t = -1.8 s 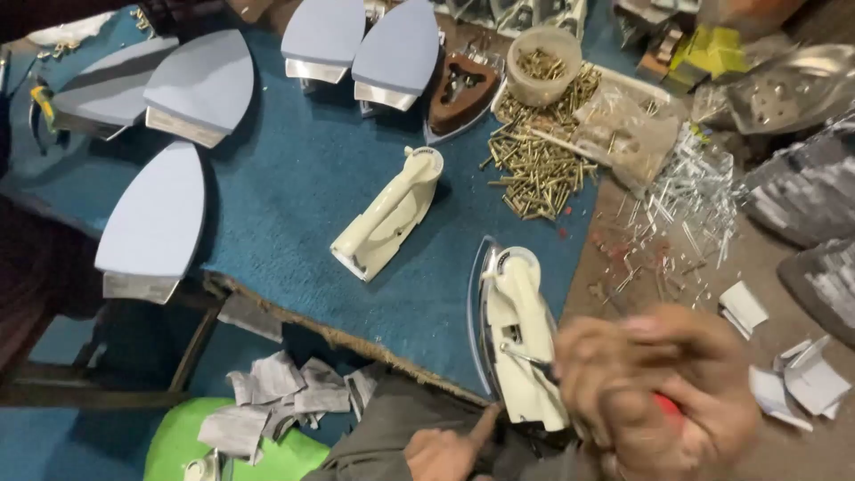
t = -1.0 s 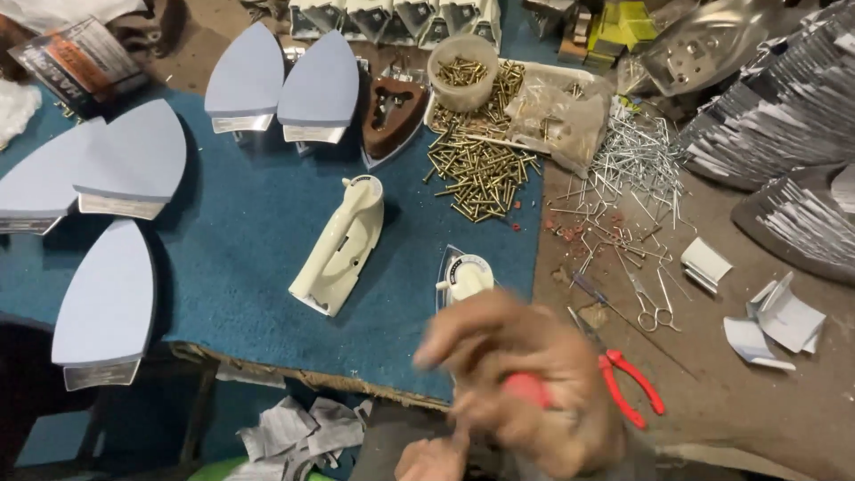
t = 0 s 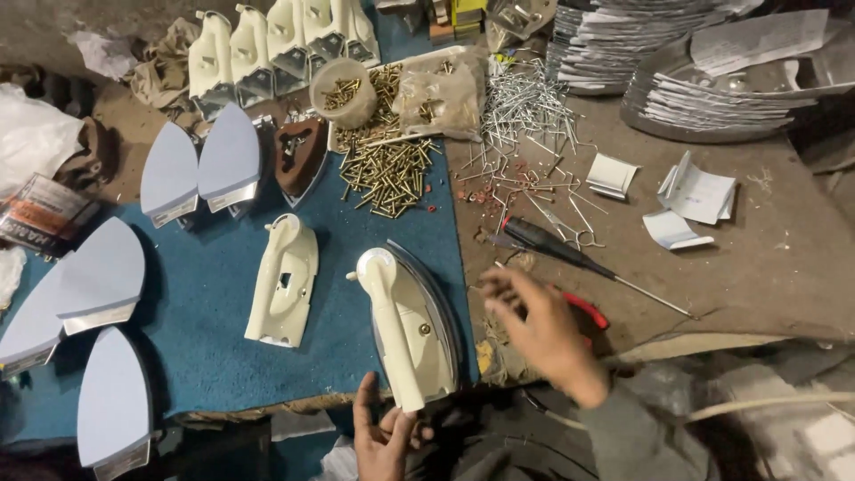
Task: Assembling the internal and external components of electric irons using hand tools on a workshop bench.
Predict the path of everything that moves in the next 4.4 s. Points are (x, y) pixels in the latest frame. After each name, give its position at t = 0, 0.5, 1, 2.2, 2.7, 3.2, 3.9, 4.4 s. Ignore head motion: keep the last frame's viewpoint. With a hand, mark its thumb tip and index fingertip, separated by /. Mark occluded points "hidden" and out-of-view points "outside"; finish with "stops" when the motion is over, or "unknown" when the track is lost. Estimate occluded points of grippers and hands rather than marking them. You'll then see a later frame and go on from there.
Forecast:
assembled cream electric iron: (407, 327) (411, 318) (396, 346) (396, 346) (396, 346) (395, 334) (386, 323) (437, 317)
beige power cord with bare leads: (554, 417) (577, 432) outside (500, 451) (493, 398) (493, 404) (506, 412) (521, 427)
left hand: (409, 405)/(371, 377) (440, 385)/(377, 347) (504, 466)/outside (465, 372)/(474, 384) (467, 371)/(491, 380) (469, 367)/(487, 387) (478, 380)/(488, 416) (498, 388)/(514, 411)
right hand: (492, 303)/(486, 276) (580, 445)/(586, 439) outside (481, 375)/(483, 375) (341, 275)/(366, 235) (354, 273)/(352, 263) (454, 294)/(435, 267) (445, 341)/(445, 316)

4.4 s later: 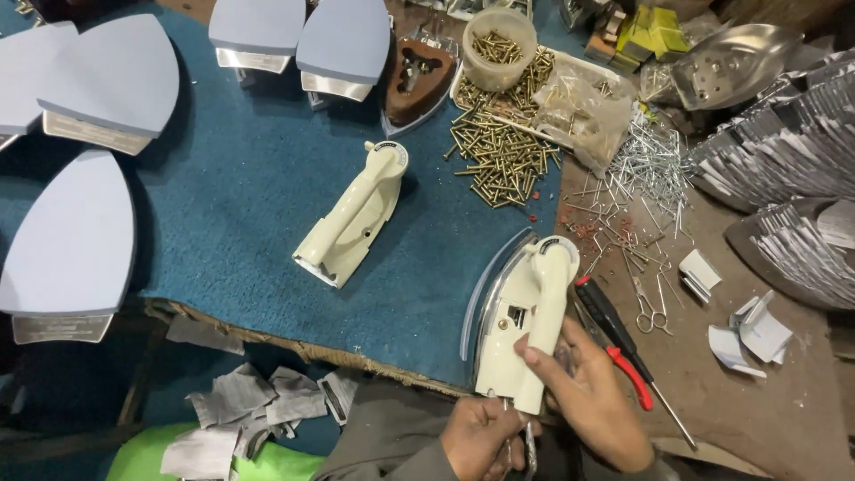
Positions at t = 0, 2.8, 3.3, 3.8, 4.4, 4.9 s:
beige power cord with bare leads: (529, 452) hidden hidden hidden hidden (522, 472)
right hand: (533, 351)/(530, 324) (797, 266)/(792, 235) (552, 240)/(580, 229) (597, 213)/(580, 226) (550, 270)/(560, 220) (765, 378)/(767, 322)

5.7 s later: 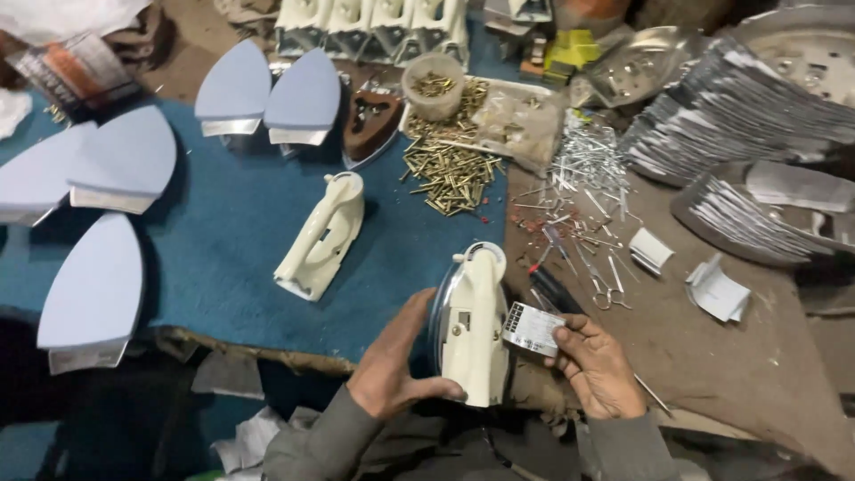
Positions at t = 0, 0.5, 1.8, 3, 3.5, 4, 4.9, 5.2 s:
assembled cream electric iron: (472, 325) (475, 328) (482, 326) outside outside outside hidden hidden
curved metal label plate: (534, 329) (473, 334) (478, 334) outside outside hidden hidden hidden
blue iron soleplate with brown inner weight: (91, 291) (91, 291) (91, 291) (91, 291) (91, 291) (119, 265) (439, 333) (451, 350)
left hand: (460, 389)/(433, 290) (472, 404)/(445, 317) (479, 395)/(457, 311) outside outside (172, 290)/(74, 262) (408, 323)/(425, 297) (450, 385)/(443, 401)
right hand: (557, 331)/(558, 324) (508, 334)/(511, 325) (500, 339)/(517, 344) (560, 321)/(561, 329) (502, 343)/(512, 356) (523, 336)/(529, 349) (527, 361)/(526, 374) (553, 363)/(549, 375)

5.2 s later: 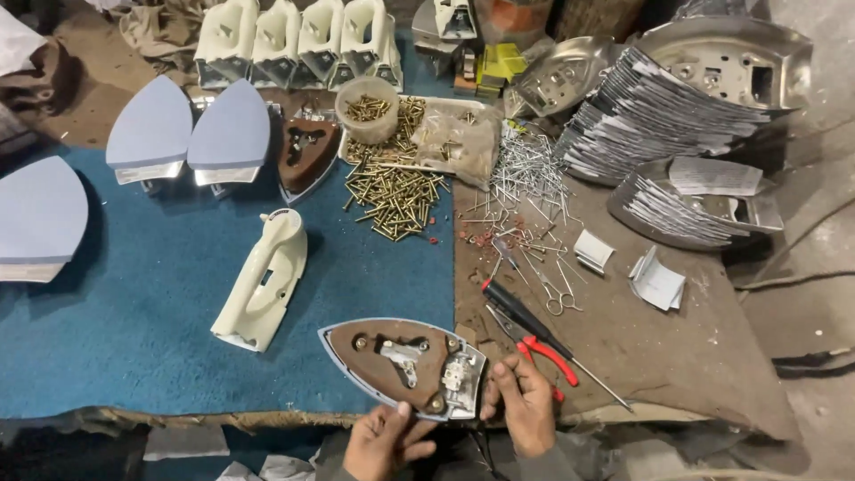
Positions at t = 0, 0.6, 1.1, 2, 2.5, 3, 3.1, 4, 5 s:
thin bent metal rod: hidden hidden (507, 175) (431, 435) (374, 340) (414, 357) (420, 356) (374, 346) (388, 347)
red-handled pliers: (534, 351) (534, 351) (534, 351) (534, 351) (517, 340) (498, 391) (488, 402) (517, 338) (500, 336)
left hand: (405, 403)/(399, 420) (386, 390)/(375, 334) (390, 397)/(379, 341) (417, 405)/(425, 403) (366, 337)/(370, 334) (392, 359)/(398, 355) (397, 361)/(403, 353) (340, 331)/(352, 331) (366, 335)/(368, 331)
right hand: (499, 365)/(498, 377) (498, 205)/(497, 197) (508, 176)/(503, 171) (472, 428)/(473, 417) (517, 356)/(523, 325) (484, 403)/(480, 376) (472, 412)/(469, 364) (502, 347)/(504, 306) (486, 340)/(499, 313)

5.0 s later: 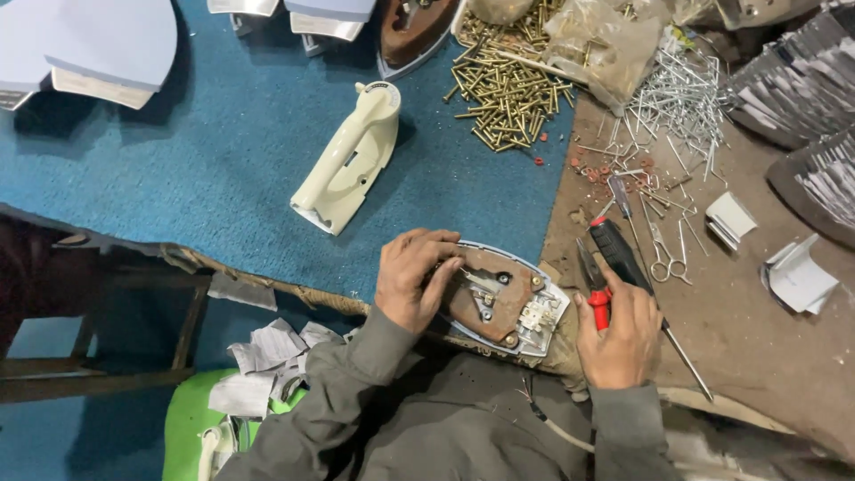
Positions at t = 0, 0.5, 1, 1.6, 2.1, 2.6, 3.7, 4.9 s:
blue iron soleplate with brown inner weight: (497, 302) (485, 299) (485, 299) (485, 299) (485, 299) (485, 299) (485, 299) (481, 314)
chrome iron cover shell: hidden hidden outside outside (653, 290) (276, 413) (376, 354) (485, 305)
white protective paper sheet: outside outside outside outside (789, 292) (226, 364) hidden hidden
left hand: (462, 259)/(463, 255) (441, 324)/(408, 285) (404, 287)/(366, 252) (391, 300)/(359, 254) (429, 311)/(454, 262) (204, 350)/(252, 314) (359, 378)/(379, 298) (435, 313)/(423, 246)
right hand: (578, 296)/(607, 272) (581, 296)/(604, 275) outside (836, 158)/outside outside/(847, 203) outside/(340, 480) (390, 431)/(431, 326) (503, 367)/(550, 276)

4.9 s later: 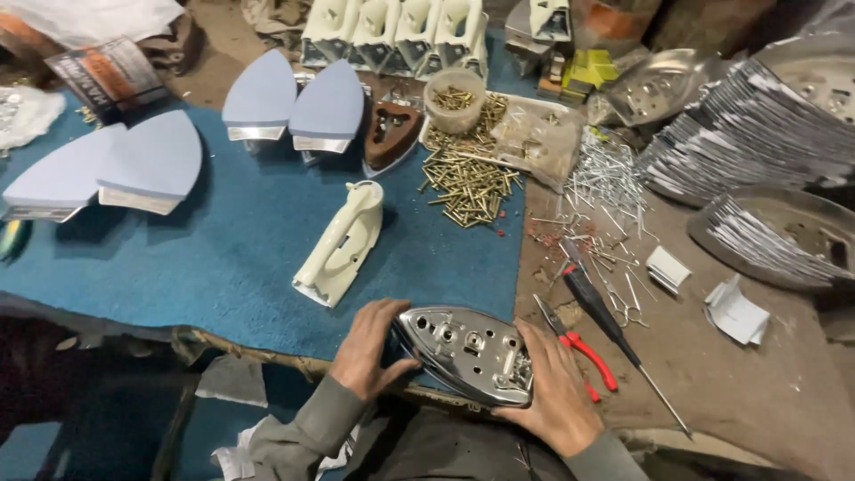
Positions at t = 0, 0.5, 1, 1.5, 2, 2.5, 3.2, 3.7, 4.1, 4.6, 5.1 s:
blue iron soleplate with brown inner weight: (464, 363) (466, 364) (447, 370) (444, 376) (446, 375) (444, 367) (444, 373) (474, 366) (476, 351) (486, 333) (466, 369)
chrome iron cover shell: (465, 353) (467, 353) (452, 364) (457, 363) (460, 363) (449, 360) (458, 351) (487, 356) (493, 343) (499, 326) (474, 354)
cream plastic iron handle housing: (339, 243) (339, 243) (339, 243) (339, 243) (339, 243) (339, 243) (536, 268) (532, 276) (512, 280) (511, 276) (500, 307)
left hand: (422, 366)/(407, 305) (415, 360)/(407, 298) (424, 406)/(421, 351) (431, 355)/(456, 345) (436, 353)/(455, 343) (431, 364)/(443, 354) (453, 374)/(452, 323) (470, 385)/(463, 314) (481, 375)/(471, 304) (487, 356)/(477, 290) (461, 377)/(438, 261)
right hand: (490, 415)/(519, 321) (488, 421)/(520, 324) (446, 435)/(513, 365) (515, 419)/(512, 415) (512, 414)/(502, 407) (462, 287)/(447, 292) (581, 245)/(547, 244) (554, 240)/(541, 250) (574, 256)/(530, 254) (575, 258)/(532, 253) (561, 299)/(529, 285)

